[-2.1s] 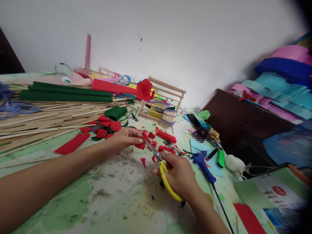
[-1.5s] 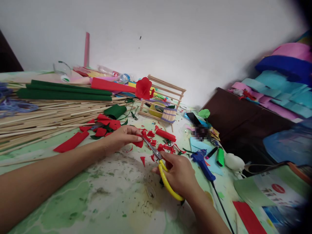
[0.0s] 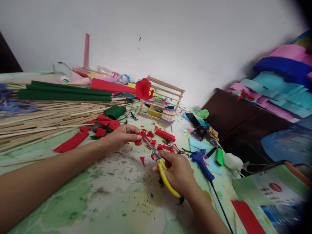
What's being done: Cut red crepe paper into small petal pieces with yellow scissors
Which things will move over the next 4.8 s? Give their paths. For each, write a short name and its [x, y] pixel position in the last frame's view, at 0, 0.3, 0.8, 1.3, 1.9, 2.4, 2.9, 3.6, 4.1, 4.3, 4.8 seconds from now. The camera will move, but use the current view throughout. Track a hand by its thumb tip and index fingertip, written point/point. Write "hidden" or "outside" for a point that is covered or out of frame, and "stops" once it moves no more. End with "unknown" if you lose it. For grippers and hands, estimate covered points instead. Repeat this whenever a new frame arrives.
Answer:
yellow-handled scissors: [161, 165] [161, 165] [161, 166] [161, 166] [161, 166] [165, 161] [169, 158] [171, 158] [170, 158] [167, 159] [160, 163]
small red crepe paper piece: [141, 135] [141, 135] [142, 136] [142, 136] [142, 137] [147, 144] [153, 154] [154, 161] [155, 159] [155, 160] [141, 137]
left hand: [142, 138]/[141, 138] [142, 139]/[142, 139] [142, 141]/[141, 142] [142, 140]/[141, 141] [142, 140]/[141, 141] [149, 147]/[147, 141] [157, 157]/[154, 152] [157, 162]/[153, 158] [158, 166]/[156, 163] [157, 163]/[155, 165] [144, 143]/[140, 138]
right hand: [156, 165]/[162, 166] [155, 165]/[162, 166] [154, 166]/[162, 169] [155, 165]/[161, 167] [156, 165]/[162, 168] [158, 160]/[164, 162] [157, 161]/[162, 155] [159, 161]/[163, 152] [159, 161]/[163, 154] [157, 163]/[160, 156] [154, 164]/[158, 151]

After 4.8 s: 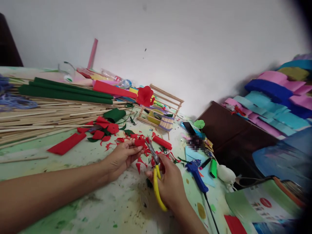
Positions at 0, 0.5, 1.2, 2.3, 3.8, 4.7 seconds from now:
left hand: [142, 149]/[139, 143] [141, 149]/[140, 142] [144, 151]/[145, 145] [144, 149]/[145, 146] [143, 144]/[144, 143] [143, 142]/[143, 141]
right hand: [150, 171]/[155, 158] [146, 174]/[153, 157] [148, 173]/[152, 159] [147, 173]/[152, 165] [152, 171]/[154, 165] [151, 172]/[154, 166]

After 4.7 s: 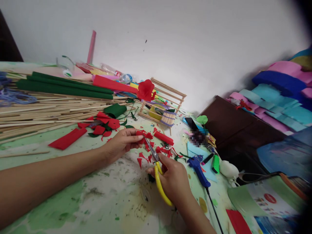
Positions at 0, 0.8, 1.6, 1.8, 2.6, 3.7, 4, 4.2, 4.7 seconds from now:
yellow-handled scissors: [157, 168] [157, 167] [157, 167] [157, 167] [157, 167] [161, 163] [162, 165] [162, 166] [164, 164]
small red crepe paper piece: [140, 135] [142, 136] [141, 136] [141, 136] [141, 137] [146, 151] [148, 163] [149, 164] [149, 160]
left hand: [144, 137]/[144, 137] [145, 141]/[144, 142] [144, 140]/[144, 140] [144, 139]/[143, 140] [144, 139]/[143, 139] [149, 153]/[149, 147] [151, 165]/[150, 162] [152, 165]/[149, 162] [151, 164]/[151, 159]
right hand: [153, 167]/[156, 162] [149, 168]/[156, 165] [149, 168]/[155, 166] [150, 167]/[155, 164] [150, 167]/[156, 167] [156, 165]/[157, 163] [154, 166]/[152, 161] [154, 169]/[152, 164] [157, 161]/[158, 154]

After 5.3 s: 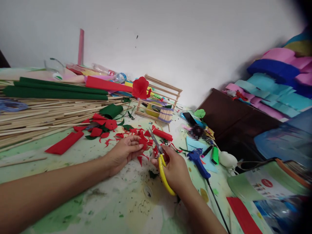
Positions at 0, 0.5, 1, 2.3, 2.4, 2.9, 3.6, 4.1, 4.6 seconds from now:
yellow-handled scissors: [161, 157] [161, 158] [174, 149] [176, 149] [175, 151] [166, 151] [165, 155] [170, 156] [183, 148]
right hand: [156, 161]/[157, 152] [157, 161]/[157, 150] [165, 150]/[168, 149] [171, 150]/[164, 148] [166, 152]/[165, 146] [163, 153]/[167, 141] [162, 164]/[155, 154] [161, 161]/[160, 148] [177, 145]/[174, 141]

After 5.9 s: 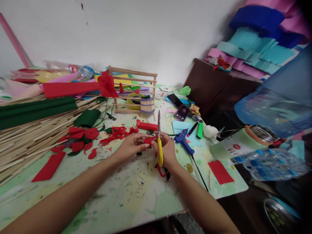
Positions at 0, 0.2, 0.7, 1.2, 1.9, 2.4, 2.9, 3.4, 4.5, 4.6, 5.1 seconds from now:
yellow-handled scissors: [159, 140] [163, 139] [160, 140] [156, 143] [154, 144] [154, 145] [157, 142] [158, 143] [158, 142] [157, 143] [151, 150]
small red crepe paper piece: [149, 140] [150, 141] [151, 141] [145, 144] [144, 146] [146, 144] [146, 149] [143, 144] [142, 146] [142, 146] [118, 129]
left hand: [150, 145]/[151, 137] [147, 141]/[150, 137] [149, 145]/[151, 140] [145, 147]/[144, 144] [144, 149]/[142, 146] [145, 146]/[145, 147] [146, 149]/[146, 149] [144, 146]/[141, 145] [146, 150]/[145, 144] [146, 150]/[144, 146] [124, 130]/[123, 130]
right hand: [150, 141]/[153, 134] [153, 140]/[157, 132] [152, 142]/[154, 134] [147, 145]/[150, 136] [144, 149]/[148, 137] [146, 149]/[148, 138] [147, 145]/[150, 136] [148, 145]/[151, 135] [149, 145]/[152, 136] [148, 145]/[150, 136] [145, 152]/[146, 141]

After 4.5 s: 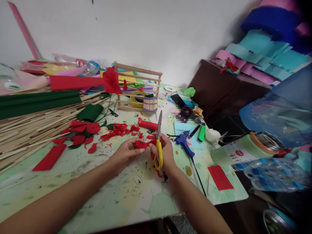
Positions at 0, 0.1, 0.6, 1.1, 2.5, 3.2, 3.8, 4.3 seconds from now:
yellow-handled scissors: [158, 142] [158, 143] [151, 149] [147, 152] [152, 144] [156, 144] [149, 148] [146, 151]
small red crepe paper piece: [142, 144] [142, 144] [120, 125] [126, 131] [140, 142] [143, 147] [134, 135] [129, 131]
left hand: [146, 149]/[145, 143] [146, 149]/[144, 145] [126, 127]/[124, 127] [134, 134]/[133, 133] [144, 147]/[145, 147] [146, 149]/[146, 149] [132, 136]/[135, 133] [127, 129]/[129, 128]
right hand: [149, 144]/[152, 135] [148, 144]/[151, 135] [144, 151]/[147, 140] [142, 155]/[145, 142] [143, 147]/[146, 142] [146, 145]/[149, 137] [142, 150]/[142, 150] [141, 155]/[139, 154]

